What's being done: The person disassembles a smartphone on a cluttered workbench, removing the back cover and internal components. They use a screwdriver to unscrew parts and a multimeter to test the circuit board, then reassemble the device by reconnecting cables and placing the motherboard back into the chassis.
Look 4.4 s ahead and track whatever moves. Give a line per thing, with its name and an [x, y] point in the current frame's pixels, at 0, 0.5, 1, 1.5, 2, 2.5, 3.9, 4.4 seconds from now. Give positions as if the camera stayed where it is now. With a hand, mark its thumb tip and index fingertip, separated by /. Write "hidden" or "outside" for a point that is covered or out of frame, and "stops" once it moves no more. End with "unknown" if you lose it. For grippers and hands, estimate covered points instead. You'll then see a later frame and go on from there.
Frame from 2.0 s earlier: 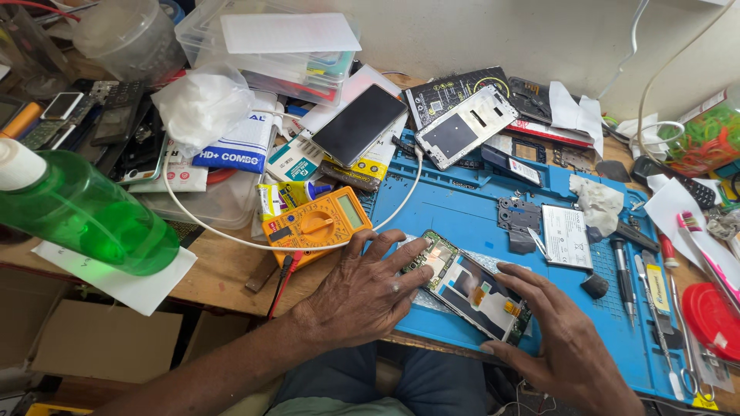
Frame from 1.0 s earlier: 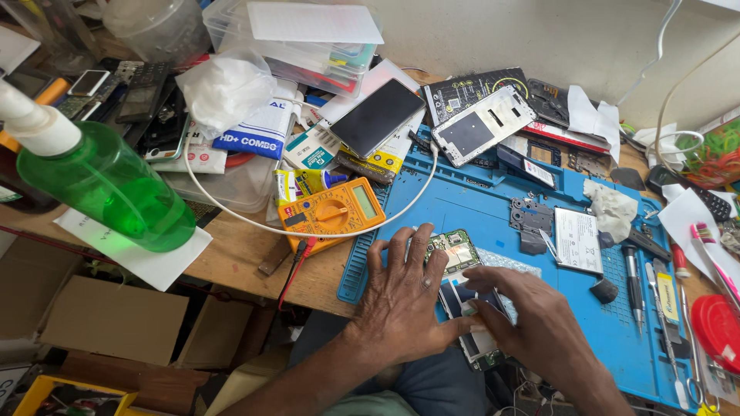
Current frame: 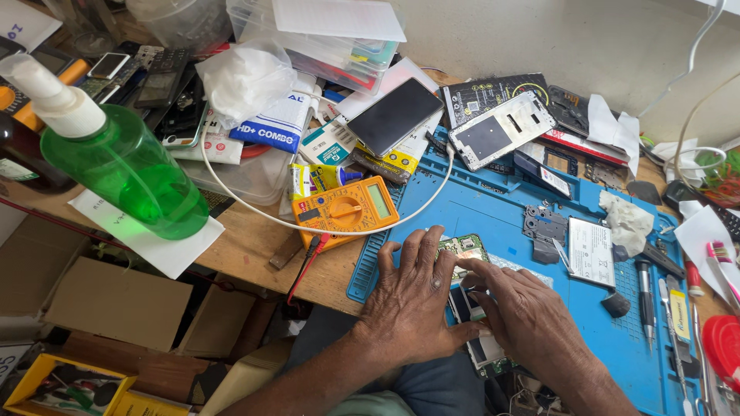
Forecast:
left hand: [480, 336]/[444, 252] [481, 336]/[442, 253] [482, 335]/[443, 253] [483, 342]/[443, 255] [478, 355]/[446, 254] stops
right hand: [474, 300]/[464, 259] [473, 301]/[465, 258] [471, 293]/[461, 256] [469, 295]/[454, 253] [478, 299]/[471, 267] [478, 299]/[468, 275] [473, 299]/[461, 272] [481, 312]/[467, 282]

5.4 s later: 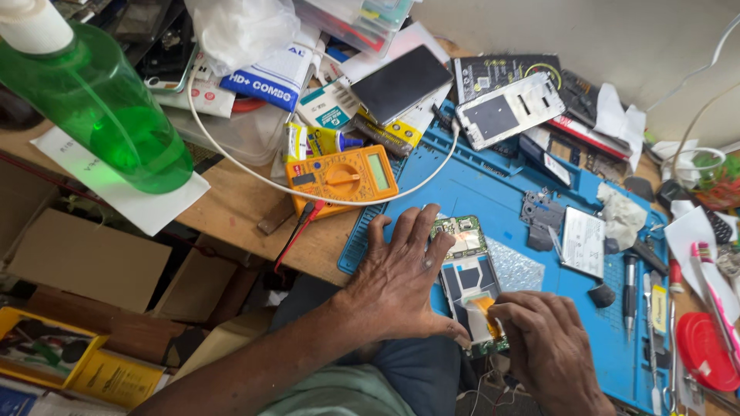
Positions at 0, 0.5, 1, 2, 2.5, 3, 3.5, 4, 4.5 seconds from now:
clear protective plastic film: [480, 314] [494, 326] [510, 351] [524, 385] hidden hidden hidden hidden hidden
right hand: [499, 319]/[502, 305] [515, 329]/[515, 311] [538, 384]/[541, 362] outside [551, 346]/[554, 311] [528, 374]/[502, 328] [526, 369]/[505, 337] [522, 358]/[507, 331] [503, 295]/[496, 274]

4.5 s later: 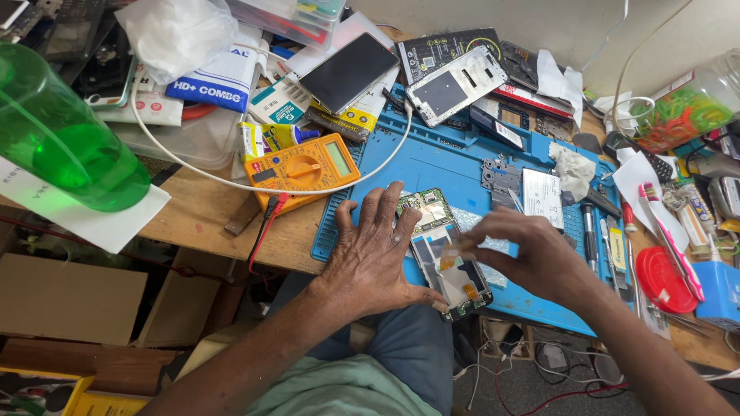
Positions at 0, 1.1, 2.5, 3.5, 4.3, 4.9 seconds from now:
opened smartphone chassis with circuit board and orange flex cables: [444, 254] [442, 253] [464, 232] [449, 239] stops
left hand: [441, 311]/[410, 211] [439, 313]/[411, 211] [419, 267]/[430, 224] [478, 255]/[483, 232] [488, 238]/[492, 230] [480, 242]/[497, 235]
right hand: [471, 256]/[462, 238] [591, 329]/[594, 311] [488, 282]/[520, 244] [467, 284]/[494, 246] [466, 285]/[493, 248] [472, 281]/[497, 244]

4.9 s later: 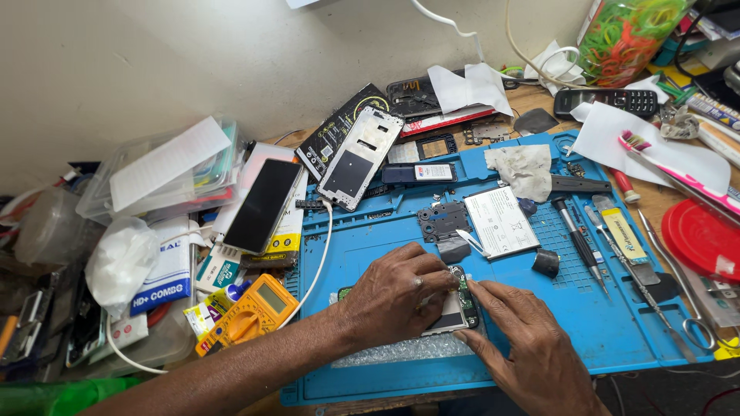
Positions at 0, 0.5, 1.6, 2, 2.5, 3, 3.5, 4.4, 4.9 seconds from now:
opened smartphone chassis with circuit board and orange flex cables: [416, 306] [414, 304] [415, 303] [413, 304] [413, 304] [410, 306] [413, 302] [460, 292] [464, 278]
left hand: [439, 300]/[453, 285] [439, 301]/[447, 287] [439, 310]/[451, 287] [439, 309]/[452, 296] [432, 302]/[448, 284] [450, 299]/[439, 289] [423, 314]/[415, 270] [440, 273]/[440, 234] [434, 263]/[433, 223]
right hand: [463, 338]/[473, 283] [463, 334]/[476, 279] [465, 336]/[476, 280] [462, 335]/[476, 281] [463, 331]/[474, 277] [462, 329]/[464, 285] [471, 339]/[487, 290] [479, 216]/[468, 206] [471, 208]/[467, 195]

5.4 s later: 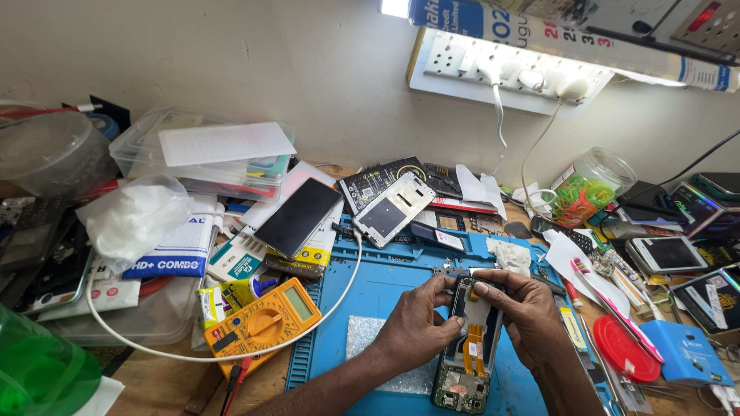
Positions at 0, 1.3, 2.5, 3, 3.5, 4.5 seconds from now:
opened smartphone chassis with circuit board and orange flex cables: [468, 344] [469, 354] [447, 364] [443, 361] [442, 365] [405, 357]
left hand: [458, 324]/[459, 292] [457, 318]/[458, 300] [454, 314]/[453, 304] [456, 309]/[453, 305] [457, 314]/[454, 310] [409, 390]/[426, 342]
right hand: [484, 290]/[477, 277] [484, 295]/[473, 286] [466, 315]/[466, 298] [471, 305]/[465, 291] [469, 308]/[464, 299] [463, 348]/[457, 329]

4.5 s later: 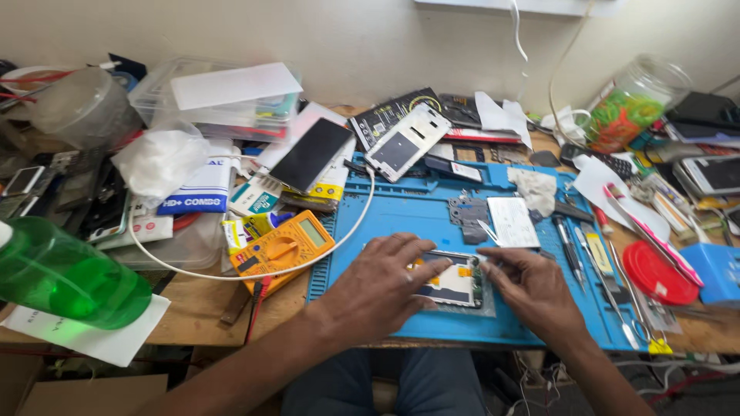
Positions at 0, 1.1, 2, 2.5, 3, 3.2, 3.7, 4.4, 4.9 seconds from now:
left hand: [429, 304]/[445, 260] [371, 302]/[380, 237] [388, 319]/[394, 272] [380, 300]/[395, 272] [380, 293]/[391, 269] [380, 294]/[390, 269] [377, 291]/[389, 267] [376, 291]/[386, 273] [371, 296]/[382, 273]
right hand: [489, 271]/[483, 253] [476, 305]/[472, 251] [441, 281]/[426, 235] [471, 282]/[449, 240] [445, 285]/[424, 240] [460, 287]/[421, 245] [436, 288]/[405, 258] [427, 293]/[388, 253] [447, 307]/[444, 254]

